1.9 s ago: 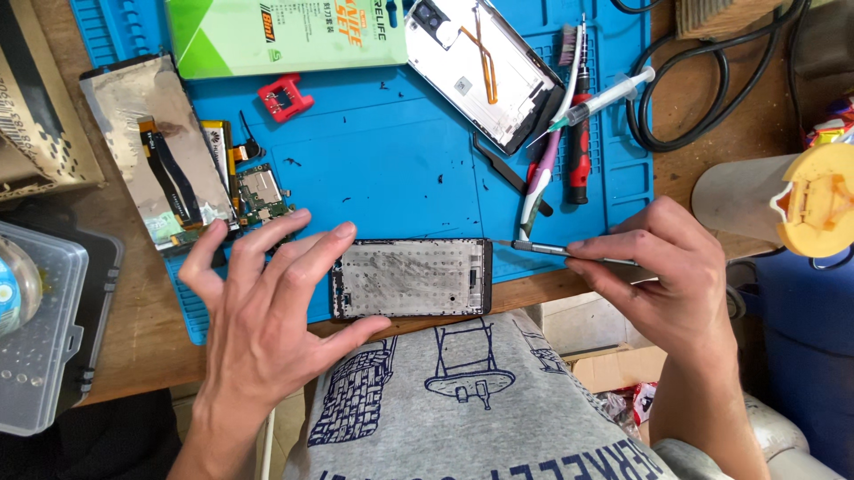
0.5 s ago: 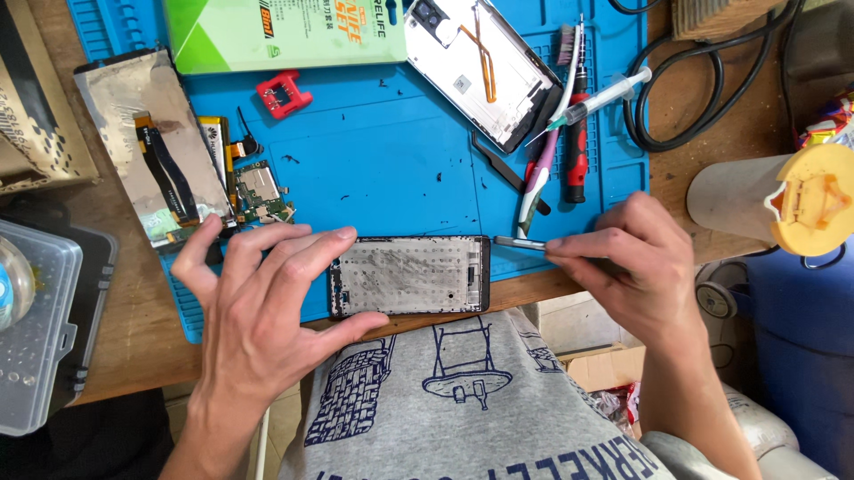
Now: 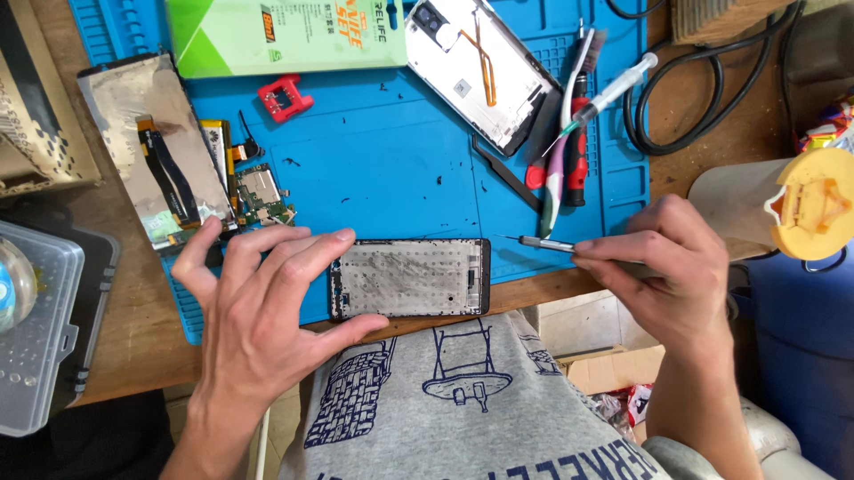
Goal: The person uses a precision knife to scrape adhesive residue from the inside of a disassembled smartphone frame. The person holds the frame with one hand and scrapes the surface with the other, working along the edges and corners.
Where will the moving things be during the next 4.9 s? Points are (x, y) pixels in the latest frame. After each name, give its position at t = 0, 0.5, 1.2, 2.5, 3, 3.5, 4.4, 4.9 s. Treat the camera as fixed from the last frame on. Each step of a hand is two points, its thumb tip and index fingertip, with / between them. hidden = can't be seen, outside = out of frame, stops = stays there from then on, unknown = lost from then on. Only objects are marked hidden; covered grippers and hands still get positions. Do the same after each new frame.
precision knife: (582, 249) (573, 255) (561, 246) (513, 243) (501, 242) (493, 243) (462, 246) (448, 243)
left hand: (397, 314)/(343, 237) (397, 311)/(345, 239) (397, 310)/(347, 242) (395, 313)/(342, 240) (392, 312)/(340, 239) (390, 312)/(338, 237) (394, 318)/(334, 233) (393, 325)/(300, 219)
right hand: (576, 257)/(585, 247) (568, 263)/(573, 251) (557, 255)/(565, 240) (509, 243)/(510, 238) (500, 241)/(498, 237) (494, 242)/(491, 239) (459, 245)/(457, 242) (444, 236)/(443, 240)

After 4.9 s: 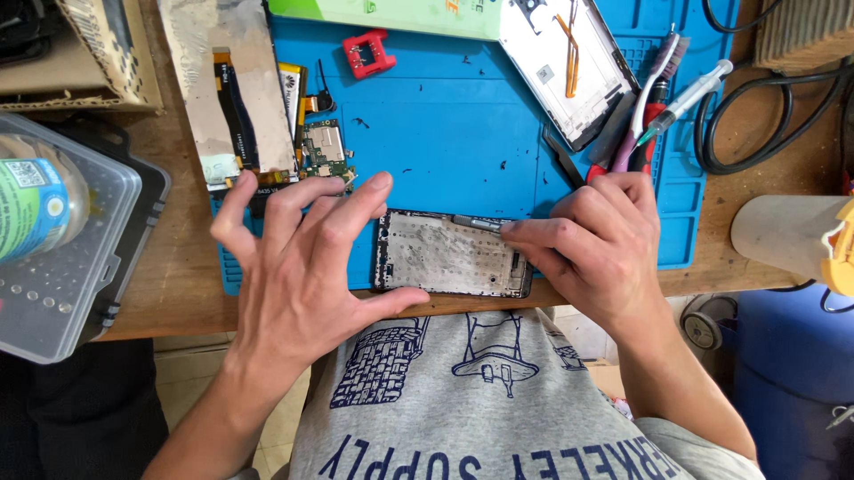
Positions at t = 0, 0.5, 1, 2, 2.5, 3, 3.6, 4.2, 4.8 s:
precision knife: (512, 229) (482, 226) (486, 237) (471, 241) (471, 234) (474, 237) stops
left hand: (434, 305)/(376, 182) (436, 305)/(370, 177) (433, 308)/(359, 170) (435, 310)/(368, 173) (433, 308)/(364, 168) (434, 308)/(367, 170) (434, 309)/(365, 170) (432, 312)/(368, 170) (433, 310)/(360, 169)
right hand: (509, 222)/(508, 226) (478, 223)/(478, 222) (480, 247)/(486, 226) (466, 252)/(473, 235) (467, 244)/(473, 226) (470, 249)/(479, 234) stops

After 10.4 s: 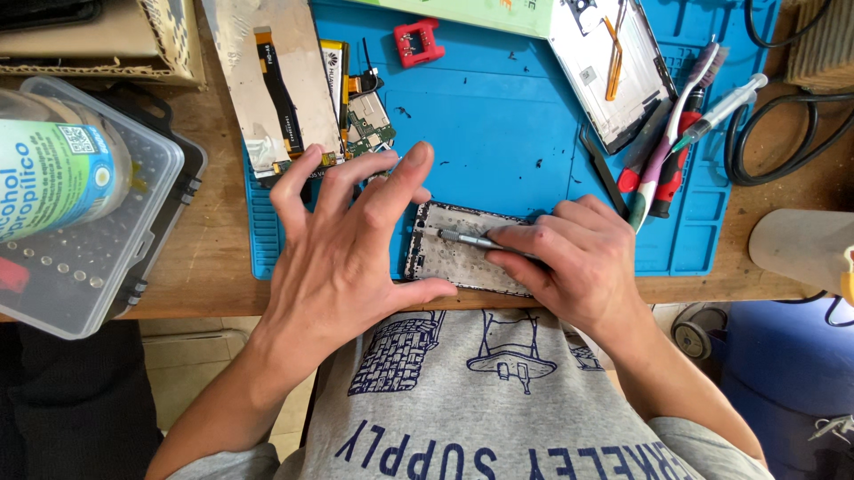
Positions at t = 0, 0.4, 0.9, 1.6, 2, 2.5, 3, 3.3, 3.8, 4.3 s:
precision knife: (498, 245) (504, 237) (508, 233) (526, 228) (525, 228) (522, 236) (516, 224) (510, 221) stops
black-edged smartphone frame: (483, 251) (484, 251) (484, 250) (494, 256) (502, 258) (498, 258) (499, 268) stops
left hand: (455, 301)/(415, 158) (457, 301)/(416, 158) (457, 307)/(417, 159) (430, 187)/(419, 212) (429, 182)/(415, 212) (423, 181)/(423, 198) (419, 207)/(426, 220) (416, 207)/(422, 215) (414, 201)/(423, 213) (415, 199)/(426, 211)
right hand: (488, 254)/(502, 239) (494, 244)/(511, 231) (501, 238)/(515, 227) (531, 239)/(533, 219) (533, 243)/(532, 221) (518, 251)/(525, 224) (517, 240)/(526, 216) (513, 238)/(524, 214) (505, 235)/(525, 218) (504, 235)/(525, 220)

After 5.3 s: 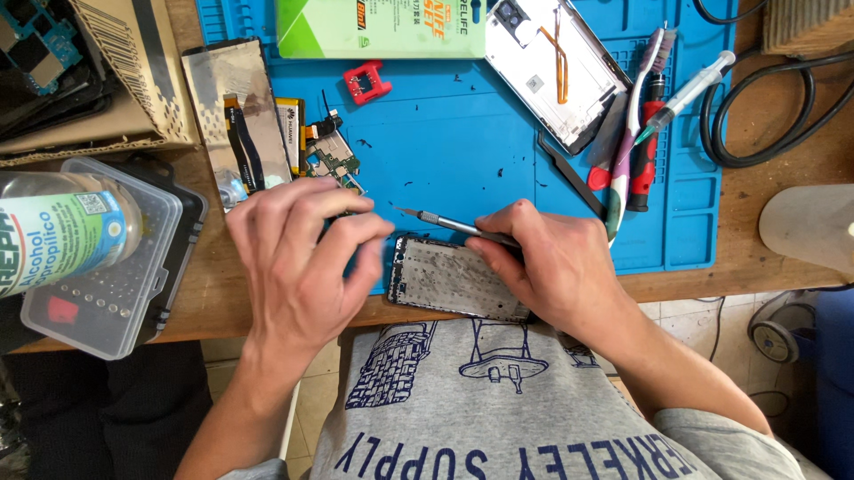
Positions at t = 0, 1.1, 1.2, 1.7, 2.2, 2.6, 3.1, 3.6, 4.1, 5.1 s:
precision knife: (474, 231) (472, 235) (471, 235) (470, 233) (472, 232) (468, 234) (467, 231) (495, 219) (511, 237) (491, 260)
black-edged smartphone frame: (464, 279) (466, 282) (466, 281) (464, 281) (466, 282) (464, 281) (463, 281) (478, 297) (467, 264) (483, 256)
left hand: (372, 218)/(383, 229) (403, 217)/(385, 233) (381, 210)/(378, 235) (409, 231)/(390, 239) (391, 225)/(382, 254) (379, 216)/(369, 242) (409, 238)/(368, 247) (441, 364)/(428, 224) (453, 327)/(411, 234) (442, 313)/(403, 239)
right hand: (475, 243)/(495, 226) (470, 248)/(492, 230) (470, 247)/(492, 229) (469, 244)/(491, 228) (469, 244)/(492, 228) (467, 244)/(493, 230) (467, 242)/(492, 228) (498, 232)/(508, 223) (520, 244)/(529, 223) (486, 264)/(486, 250)

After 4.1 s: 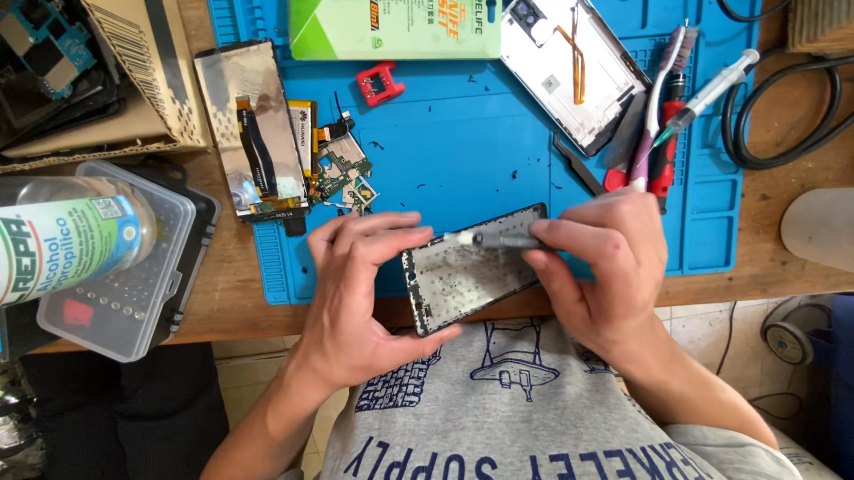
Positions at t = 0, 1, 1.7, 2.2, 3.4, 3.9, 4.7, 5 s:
precision knife: (526, 241) (504, 264) (503, 261) (502, 259) (507, 252) (495, 281) stops
black-edged smartphone frame: (480, 268) (496, 259) (498, 261) (498, 261) (500, 258) (503, 257) (499, 243) (499, 243)
left hand: (465, 332)/(423, 237) (454, 317)/(415, 242) (450, 320)/(413, 249) (449, 318)/(414, 247) (446, 316)/(414, 245) (450, 313)/(416, 237) (406, 296)/(408, 275) (399, 278)/(401, 288)
right hand: (536, 249)/(544, 228) (499, 267)/(498, 253) (493, 267)/(499, 249) (496, 266)/(500, 245) (505, 259)/(509, 241) (491, 291)/(491, 266) (494, 290)/(500, 270) (491, 292)/(494, 272)

